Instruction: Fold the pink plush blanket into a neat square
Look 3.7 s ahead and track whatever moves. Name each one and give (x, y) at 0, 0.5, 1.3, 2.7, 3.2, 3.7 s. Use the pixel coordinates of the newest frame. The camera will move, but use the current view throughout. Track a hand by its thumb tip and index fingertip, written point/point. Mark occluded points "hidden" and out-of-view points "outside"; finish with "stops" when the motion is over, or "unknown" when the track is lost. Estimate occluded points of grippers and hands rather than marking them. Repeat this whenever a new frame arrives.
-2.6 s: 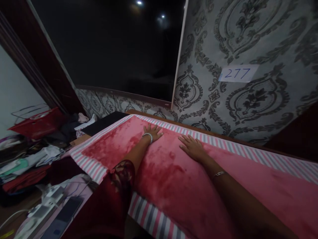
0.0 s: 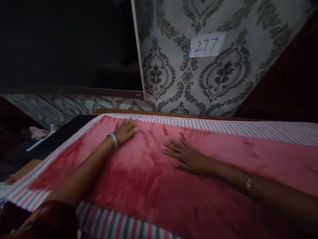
left hand: (135, 130)/(136, 121) (151, 141)/(153, 130) (224, 170)/(225, 152) (263, 163)/(254, 145) (240, 166)/(233, 152) (138, 133)/(133, 126)
right hand: (171, 167)/(162, 152) (202, 130)/(198, 122) (257, 137)/(250, 128) outside unknown

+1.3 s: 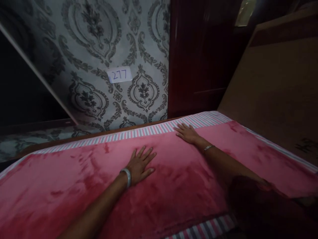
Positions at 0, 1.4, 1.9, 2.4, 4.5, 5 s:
left hand: (152, 170)/(155, 153) (176, 153)/(173, 141) (160, 162)/(161, 151) (76, 166)/(71, 159) outside outside/(16, 236)
right hand: (175, 134)/(173, 128) (225, 124)/(229, 122) unknown

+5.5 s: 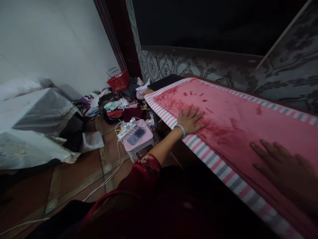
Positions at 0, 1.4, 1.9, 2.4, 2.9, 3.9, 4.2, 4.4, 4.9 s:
pink plush blanket: (263, 136) hidden outside outside outside outside outside outside outside

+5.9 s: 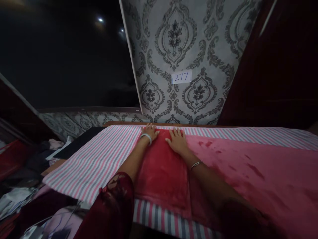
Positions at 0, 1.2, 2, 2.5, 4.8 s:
pink plush blanket: (209, 169) (209, 169) (213, 165) (210, 171) (196, 167)
left hand: (158, 133)/(156, 128) (185, 135)/(181, 126) (203, 148)/(200, 138) (200, 135)/(204, 137) (203, 131)/(201, 131)
right hand: (167, 139)/(171, 131) outside outside outside (230, 210)/(218, 197)

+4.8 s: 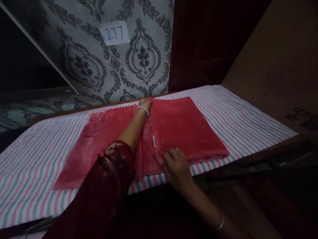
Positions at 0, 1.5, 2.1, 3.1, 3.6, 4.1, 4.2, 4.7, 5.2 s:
left hand: (152, 104)/(151, 104) (197, 111)/(197, 104) (196, 110)/(194, 103) (169, 120)/(166, 110) (155, 152)/(157, 155) (160, 176)/(162, 174) (156, 183)/(160, 182) (134, 172)/(133, 166) (126, 171)/(128, 169)
right hand: (168, 161)/(160, 156) (188, 146)/(191, 131) (190, 146)/(191, 133) (162, 162)/(159, 146) (166, 167)/(161, 153) (164, 167)/(157, 157) (163, 169)/(158, 158) (145, 165)/(139, 160) (143, 156)/(142, 159)

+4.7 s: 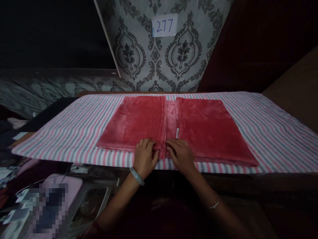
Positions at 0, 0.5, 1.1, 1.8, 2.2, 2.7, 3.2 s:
left hand: (157, 150)/(157, 145) (153, 146)/(154, 145) (156, 153)/(159, 149) (145, 144)/(151, 144) (143, 107)/(140, 101) (142, 108)/(139, 102) (131, 101)/(128, 99)
right hand: (169, 146)/(163, 141) (165, 140)/(165, 142) (168, 141)/(166, 144) (155, 140)/(155, 129) (140, 153)/(137, 137) (146, 103)/(147, 94) (149, 109)/(152, 101)

